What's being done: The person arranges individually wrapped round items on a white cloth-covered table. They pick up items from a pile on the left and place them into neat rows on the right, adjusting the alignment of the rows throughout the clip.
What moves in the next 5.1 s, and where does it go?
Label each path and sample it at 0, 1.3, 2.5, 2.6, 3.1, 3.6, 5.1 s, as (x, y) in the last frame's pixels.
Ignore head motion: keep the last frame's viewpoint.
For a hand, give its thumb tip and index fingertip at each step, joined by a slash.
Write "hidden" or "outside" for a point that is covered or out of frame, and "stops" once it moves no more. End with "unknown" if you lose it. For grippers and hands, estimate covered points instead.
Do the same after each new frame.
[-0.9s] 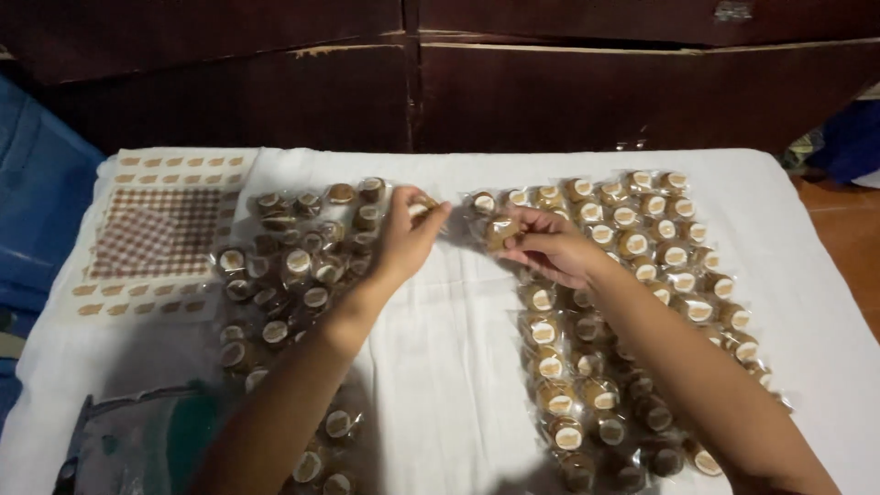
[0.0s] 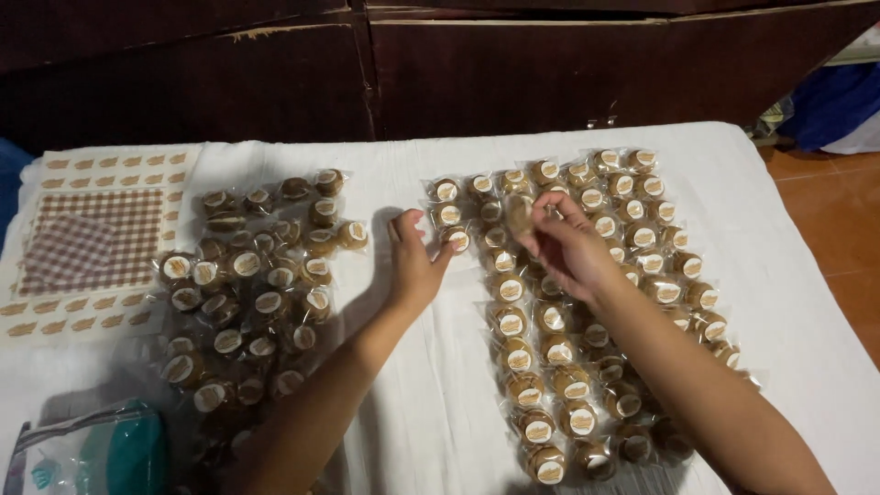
wrapped round brown pastry with white label: (518, 214) (463, 259) hidden hidden (466, 257) stops
wrapped round brown pastry with white label: (353, 235) (360, 235) (412, 276) (413, 278) (458, 239) (467, 276) hidden
wrapped round brown pastry with white label: hidden hidden hidden (293, 272) (419, 292) (471, 302) hidden
wrapped round brown pastry with white label: hidden hidden (318, 298) (318, 298) (318, 298) (318, 298) (359, 329)
wrapped round brown pastry with white label: hidden hidden (306, 333) (306, 333) (306, 333) (306, 333) (411, 304)
left hand: (453, 244)/(420, 215) (360, 247)/(368, 213) (315, 272)/(286, 218) (300, 283)/(281, 254) (418, 316)/(422, 276) (474, 315)/(448, 287) (364, 354)/(368, 310)
right hand: (538, 222)/(539, 206) (469, 265)/(467, 243) (411, 282)/(401, 260) (418, 274)/(400, 259) (455, 264)/(457, 232) (472, 285)/(463, 267) (409, 334)/(410, 280)

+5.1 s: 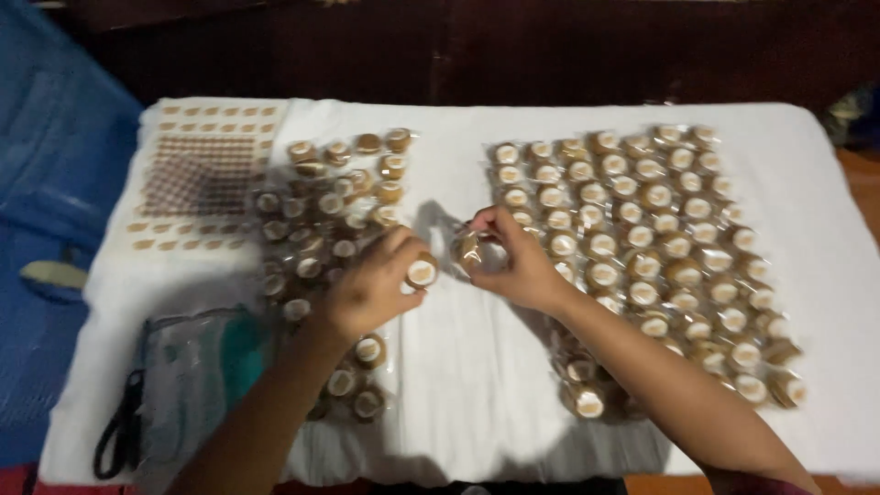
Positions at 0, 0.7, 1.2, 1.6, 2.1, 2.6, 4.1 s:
wrapped round brown pastry with white label: (421, 271) (535, 283) (528, 297) stops
wrapped round brown pastry with white label: (470, 250) (571, 282) (558, 308) (527, 331) stops
wrapped round brown pastry with white label: hidden (371, 275) (371, 275) (374, 278) (378, 281) (382, 283) (531, 384)
wrapped round brown pastry with white label: (386, 217) (386, 217) (386, 217) (386, 217) (386, 217) (382, 231) (536, 356)
left hand: (422, 294)/(429, 255) (523, 305)/(529, 271) (516, 316)/(529, 284) (421, 283)/(426, 253) (385, 275)/(346, 245) (396, 294)/(371, 271) (538, 399)/(504, 362)
right hand: (466, 277)/(472, 228) (560, 297)/(583, 254) (541, 326)/(573, 301) (510, 345)/(540, 324) (434, 256)/(438, 235) (384, 246)/(375, 219) (538, 367)/(535, 343)

